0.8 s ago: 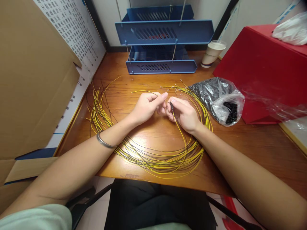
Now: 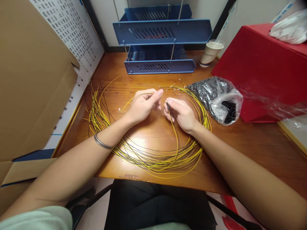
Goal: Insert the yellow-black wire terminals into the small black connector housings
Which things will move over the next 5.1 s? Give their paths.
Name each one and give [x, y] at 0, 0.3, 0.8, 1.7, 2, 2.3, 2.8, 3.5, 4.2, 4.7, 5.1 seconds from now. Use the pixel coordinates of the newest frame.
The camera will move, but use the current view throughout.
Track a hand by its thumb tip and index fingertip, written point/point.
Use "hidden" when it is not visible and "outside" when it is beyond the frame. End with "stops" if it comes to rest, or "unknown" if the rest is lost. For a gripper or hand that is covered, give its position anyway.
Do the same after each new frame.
yellow-black wire with metal terminals: [175, 132] [175, 131] [172, 132] [167, 134] [166, 133] [167, 133] [167, 128] [162, 124] [163, 122] [165, 120] [162, 119]
small black connector housing: [168, 107] [169, 107] [167, 108] [166, 110] [166, 110] [166, 110] [172, 100] [171, 98] stops
left hand: [168, 89]/[161, 107] [165, 84]/[158, 105] [175, 95]/[164, 113] [174, 97]/[163, 113] [169, 89]/[159, 107] [173, 93]/[161, 111] [178, 108]/[169, 116] [175, 102]/[168, 110] stops
right hand: [165, 99]/[168, 111] [165, 100]/[168, 111] [164, 99]/[166, 112] [165, 101]/[164, 113] [165, 102]/[164, 113] [164, 102]/[164, 113] [170, 89]/[169, 99] [169, 88]/[168, 96] [170, 88]/[167, 97] [170, 88]/[168, 99] [170, 90]/[166, 96]

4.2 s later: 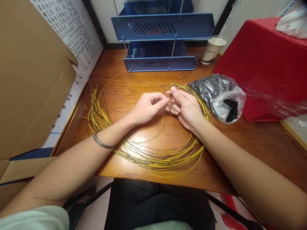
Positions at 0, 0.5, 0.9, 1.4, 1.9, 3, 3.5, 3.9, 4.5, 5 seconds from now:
yellow-black wire with metal terminals: [163, 120] [165, 118] [162, 117] [161, 116] stops

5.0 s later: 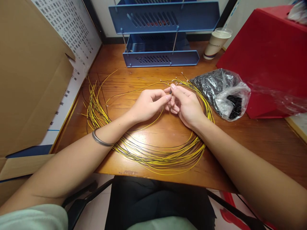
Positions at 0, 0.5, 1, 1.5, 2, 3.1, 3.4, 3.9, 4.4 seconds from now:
yellow-black wire with metal terminals: [163, 111] [163, 111] [164, 110] [163, 108] [170, 98] [171, 95] stops

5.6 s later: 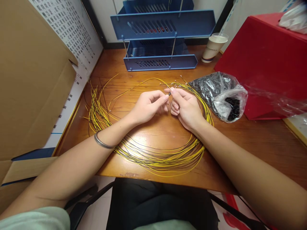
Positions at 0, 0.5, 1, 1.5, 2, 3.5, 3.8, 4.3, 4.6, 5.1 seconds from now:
right hand: [169, 87]/[166, 93] [170, 85]/[168, 93] [169, 88]/[167, 95] [172, 83]/[169, 93] [174, 81]/[169, 94] [171, 83]/[172, 102] [171, 85]/[167, 100] [174, 82]/[168, 101] [170, 85]/[172, 106] [176, 79]/[175, 100]

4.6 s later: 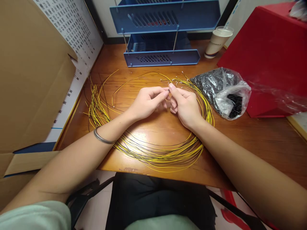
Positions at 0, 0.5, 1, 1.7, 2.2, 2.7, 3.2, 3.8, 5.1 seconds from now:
left hand: [178, 91]/[169, 106] [175, 91]/[169, 99] [175, 92]/[170, 102] [175, 92]/[170, 100] [175, 93]/[169, 102] [174, 94]/[170, 104] [173, 96]/[171, 106] [172, 96]/[169, 107] [170, 95]/[170, 101]
right hand: [170, 81]/[172, 102] [176, 73]/[175, 96] [173, 77]/[167, 94] [174, 77]/[168, 94] [168, 83]/[166, 95] [169, 84]/[171, 94] [168, 85]/[171, 96] [167, 84]/[170, 95] [168, 82]/[163, 91]

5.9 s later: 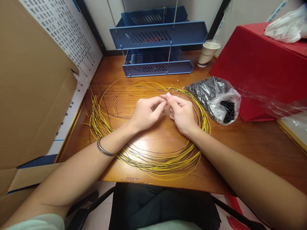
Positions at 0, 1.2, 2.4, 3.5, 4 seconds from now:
left hand: [166, 103]/[167, 108] [166, 104]/[165, 107] [166, 104]/[165, 109] [166, 108]/[165, 115] [166, 109]/[164, 116]
right hand: [166, 93]/[160, 101] [169, 92]/[157, 99] [167, 92]/[159, 104] [162, 97]/[163, 111] [162, 97]/[163, 110]

